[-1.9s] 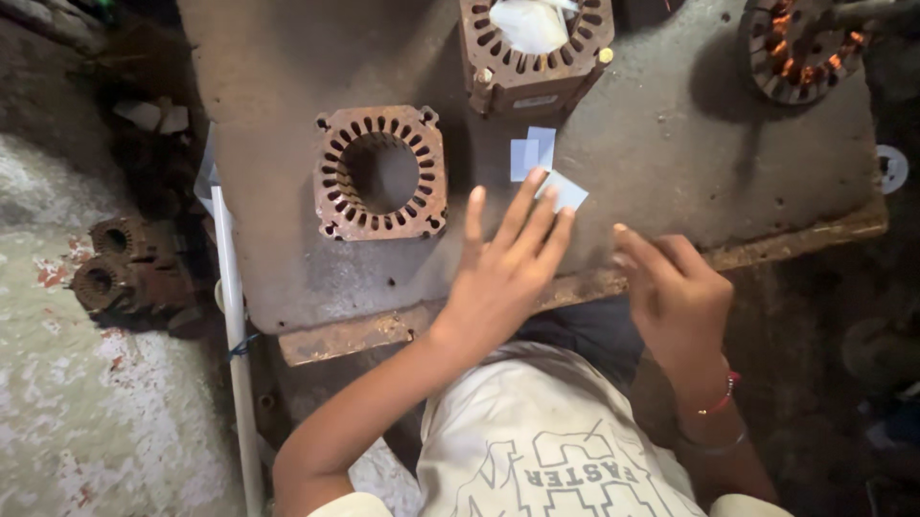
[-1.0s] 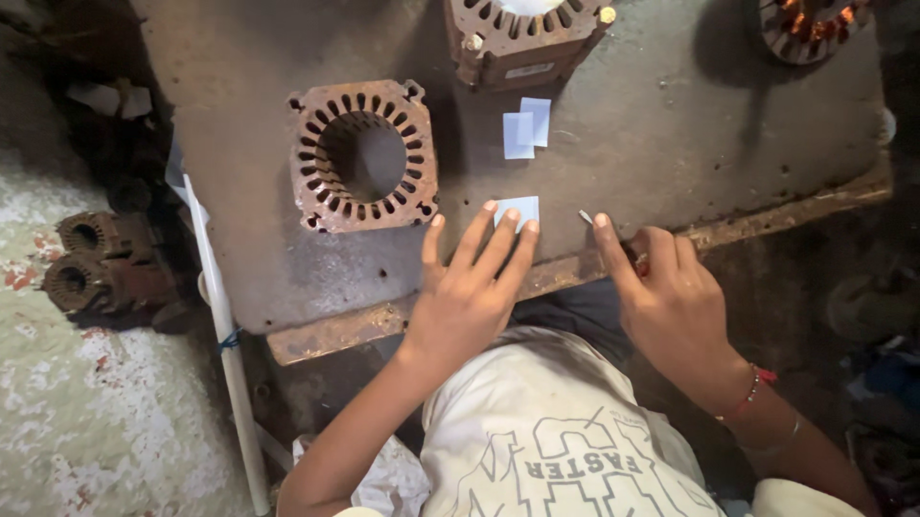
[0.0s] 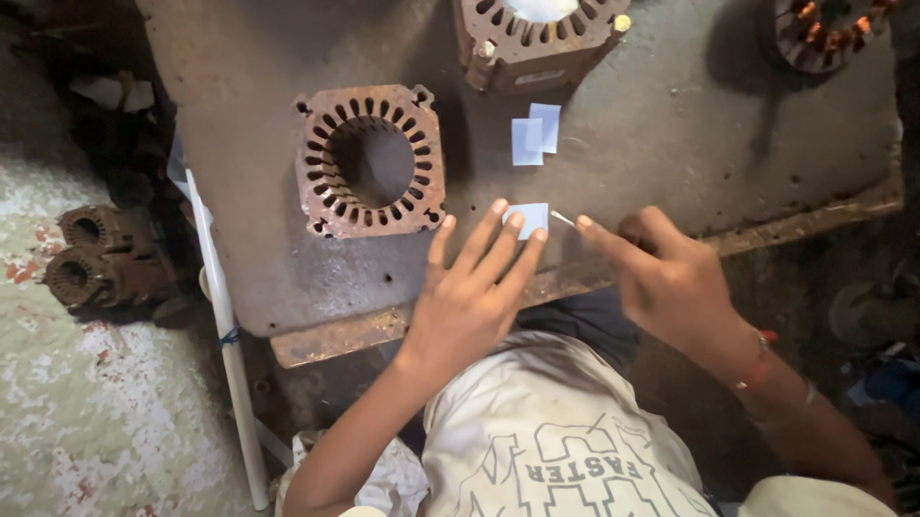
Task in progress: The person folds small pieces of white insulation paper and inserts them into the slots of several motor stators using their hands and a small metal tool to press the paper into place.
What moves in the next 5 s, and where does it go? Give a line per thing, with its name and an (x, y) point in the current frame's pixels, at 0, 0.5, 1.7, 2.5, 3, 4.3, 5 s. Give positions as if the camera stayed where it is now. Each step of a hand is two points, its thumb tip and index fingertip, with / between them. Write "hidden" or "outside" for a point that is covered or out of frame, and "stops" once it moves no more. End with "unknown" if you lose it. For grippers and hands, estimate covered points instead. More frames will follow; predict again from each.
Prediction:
small metal tool: (572, 223) (562, 233) (571, 220) (565, 226) (584, 291) (558, 237) (549, 255)
small white insulation paper: (526, 221) (526, 220) (535, 229) (529, 227) (523, 226) (521, 230) (513, 236)
left hand: (524, 283)/(543, 235) (521, 277)/(542, 234) (528, 266)/(542, 225) (541, 268)/(539, 214) (523, 263)/(534, 236) (527, 275)/(533, 224) (527, 287)/(529, 225)
right hand: (622, 255)/(581, 220) (624, 251)/(569, 221) (632, 256)/(580, 211) (620, 259)/(576, 220) (638, 300)/(596, 279) (612, 270)/(567, 231) (613, 301)/(563, 255)

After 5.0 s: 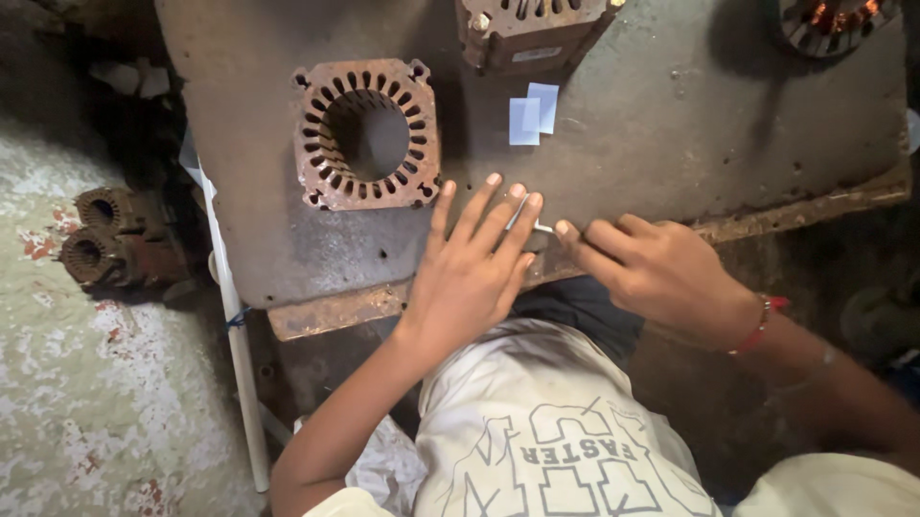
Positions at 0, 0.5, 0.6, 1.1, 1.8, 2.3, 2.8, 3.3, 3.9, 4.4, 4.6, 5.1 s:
small metal tool: (552, 230) (607, 202) (610, 204) (603, 204) (567, 235) (564, 240) (590, 233) (559, 219) (556, 229) (595, 209) (618, 179) (574, 199)
small white insulation paper: (517, 215) (426, 155) (400, 144) (381, 137) stops
small white insulation paper: (523, 122) (523, 122) (523, 122) (523, 175) (528, 229) (522, 229) (527, 217) (518, 220) (521, 213) (395, 139) stops
small white insulation paper: (543, 106) (543, 106) (543, 106) (543, 106) (543, 106) (543, 106) (543, 106) (543, 106) (543, 106) (543, 106) (543, 106) (522, 208)
left hand: (529, 261)/(532, 198) (432, 185)/(424, 167) (418, 159)/(402, 129) (541, 214)/(520, 180) (524, 276)/(540, 239) (527, 257)/(539, 211) (518, 245)/(520, 208) (527, 257)/(534, 216) (529, 249)/(529, 199) (409, 178)/(394, 159) (512, 185)/(509, 148) (510, 246)/(524, 212)
right hand: (614, 277)/(566, 229) (639, 223)/(616, 201) (638, 223)/(619, 200) (636, 222)/(614, 199) (626, 254)/(579, 223) (624, 268)/(580, 235) (645, 254)/(604, 229) (620, 242)/(570, 210) (617, 254)/(573, 226) (629, 223)/(606, 200) (633, 203)/(622, 180) (619, 221)/(591, 193)

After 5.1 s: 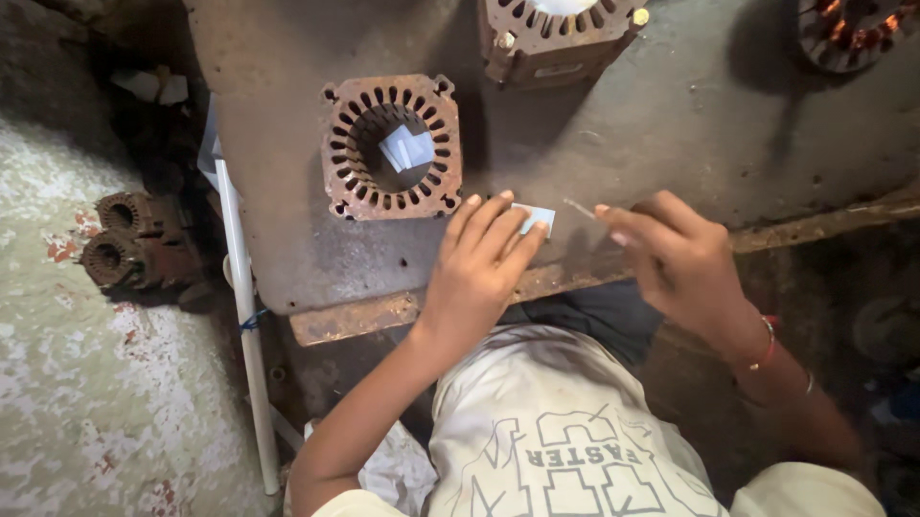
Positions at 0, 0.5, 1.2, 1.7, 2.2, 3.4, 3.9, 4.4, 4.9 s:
small metal tool: (586, 213) (572, 225) (559, 242) (591, 259) (566, 222) (619, 199) (626, 198) stops
small white insulation paper: (533, 220) (534, 222) (523, 217) (530, 229) (530, 226) (399, 146) (405, 147) (411, 147) (416, 148)
left hand: (522, 258)/(537, 225) (535, 269)/(542, 228) (532, 263)/(536, 210) (517, 263)/(525, 229) (527, 264)/(538, 227) (406, 144)/(385, 110) unknown
right hand: (631, 235)/(604, 207) (628, 256)/(577, 221) (613, 269)/(578, 243) (638, 274)/(605, 258) (622, 248)/(575, 218) (647, 217)/(629, 202) (646, 216)/(631, 198) (653, 218)/(637, 203) (653, 217)/(639, 202)

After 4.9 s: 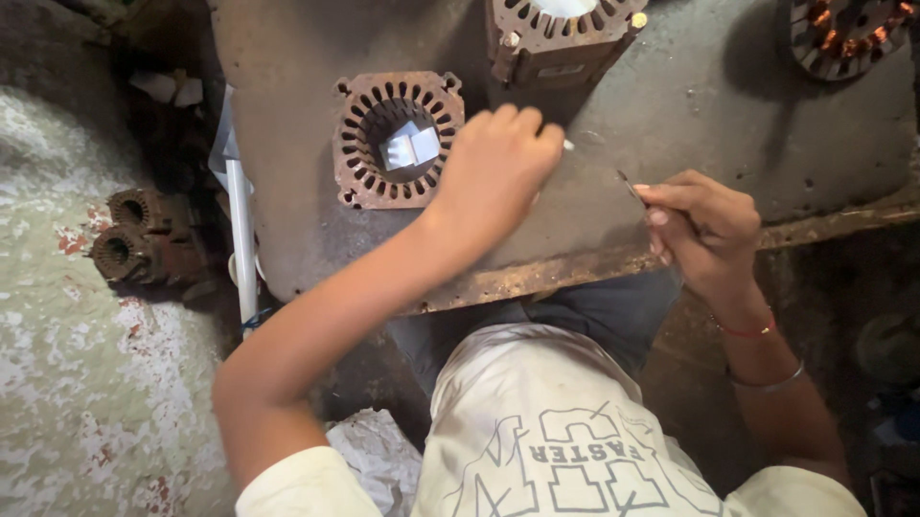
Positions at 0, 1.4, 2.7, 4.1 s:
small metal tool: (632, 190) (561, 226) (561, 221) (578, 207)
small white insulation paper: (566, 145) (528, 222) (524, 215) (538, 214)
left hand: (523, 165)/(535, 148) (531, 256)/(536, 227) (521, 259)/(530, 214) (536, 258)/(550, 216)
right hand: (654, 206)/(640, 190) (615, 247)/(569, 217) (613, 246)/(576, 211) (632, 232)/(587, 201)

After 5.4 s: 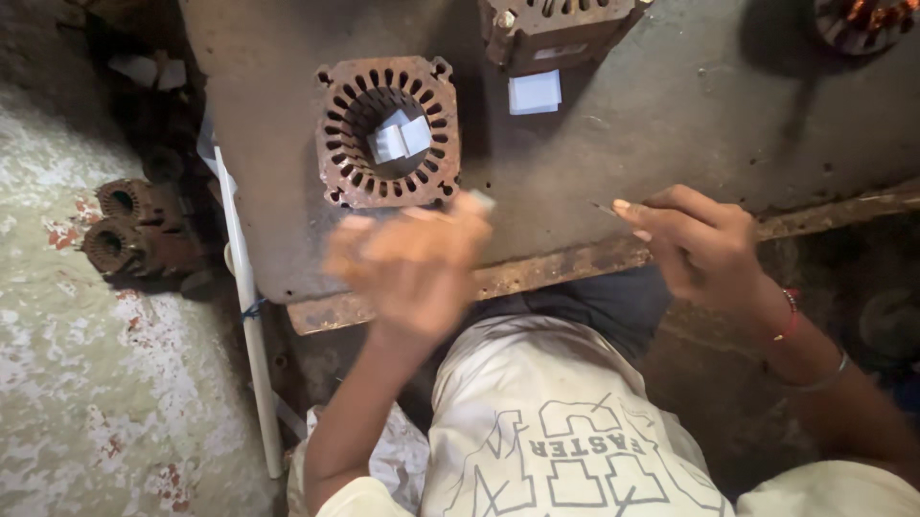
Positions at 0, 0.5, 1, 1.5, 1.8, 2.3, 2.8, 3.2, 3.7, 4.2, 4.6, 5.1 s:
small metal tool: (609, 211) (616, 196) (574, 215) (567, 216) (563, 245) (575, 228) (575, 210) (569, 212) (562, 226) (569, 244) (603, 206) (573, 212)
small white insulation paper: (477, 203) (389, 125) (389, 125) (389, 125) (389, 125) (389, 125) (389, 125) (389, 125) (389, 125) (389, 125) hidden hidden
small white insulation paper: hidden hidden (526, 224) (526, 219) (526, 221) (533, 235) (537, 230) (522, 220) (525, 222) (523, 225) (412, 137) (403, 127)
small white insulation paper: hidden hidden (523, 174) (523, 174) (523, 174) (523, 174) (523, 174) (523, 174) (523, 174) (523, 174) (523, 174) (530, 217)
left hand: (473, 214)/(464, 199) (580, 169)/(546, 108) (532, 261)/(538, 227) (529, 257)/(531, 211) (532, 253)/(533, 210) (518, 248)/(529, 222) (535, 234)/(530, 212) (544, 245)/(531, 218) (525, 265)/(536, 229) (529, 261)/(531, 226) (424, 180)/(418, 159) (525, 262)/(529, 219)
right hand: (649, 219)/(622, 203) (646, 212)/(626, 191) (628, 239)/(586, 212) (616, 243)/(582, 212) (625, 269)/(587, 244) (629, 247)/(586, 220) (624, 236)/(584, 202) (621, 240)/(581, 206) (618, 251)/(574, 215) (625, 256)/(587, 232) (632, 220)/(611, 205) (624, 240)/(581, 204)

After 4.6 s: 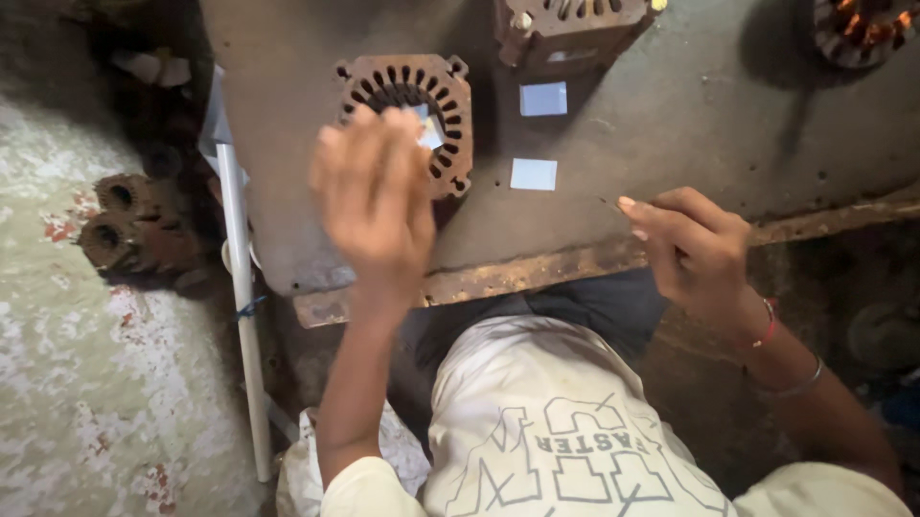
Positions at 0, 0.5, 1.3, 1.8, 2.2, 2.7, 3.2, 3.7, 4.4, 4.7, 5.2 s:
small metal tool: (614, 205) (583, 211) (574, 217) (599, 233) (619, 214) (594, 209) (582, 212) (630, 198) (633, 196) (579, 192) (577, 207)
small white insulation paper: (533, 174) (539, 215) (540, 219) (528, 233) (551, 212) (550, 214) (544, 208) (525, 225) (416, 110) stops
small white insulation paper: (543, 99) (543, 99) (543, 99) (543, 99) (543, 99) (543, 99) (543, 99) (543, 99) (555, 163) (552, 204) (550, 199)
left hand: (441, 173)/(437, 151) (534, 260)/(540, 217) (534, 248)/(544, 211) (562, 247)/(544, 217) (549, 237)/(545, 202) (566, 265)/(567, 220) (557, 258)/(555, 208) (521, 237)/(524, 225) (550, 229)/(553, 175) (549, 254)/(558, 214) (544, 253)/(553, 208)
right hand: (641, 219)/(623, 203) (632, 240)/(593, 203) (626, 245)/(587, 211) (644, 241)/(615, 221) (650, 229)/(628, 206) (650, 237)/(605, 204) (634, 249)/(600, 210) (660, 219)/(637, 195) (658, 217)/(637, 192) (639, 230)/(590, 189) (642, 238)/(588, 198)

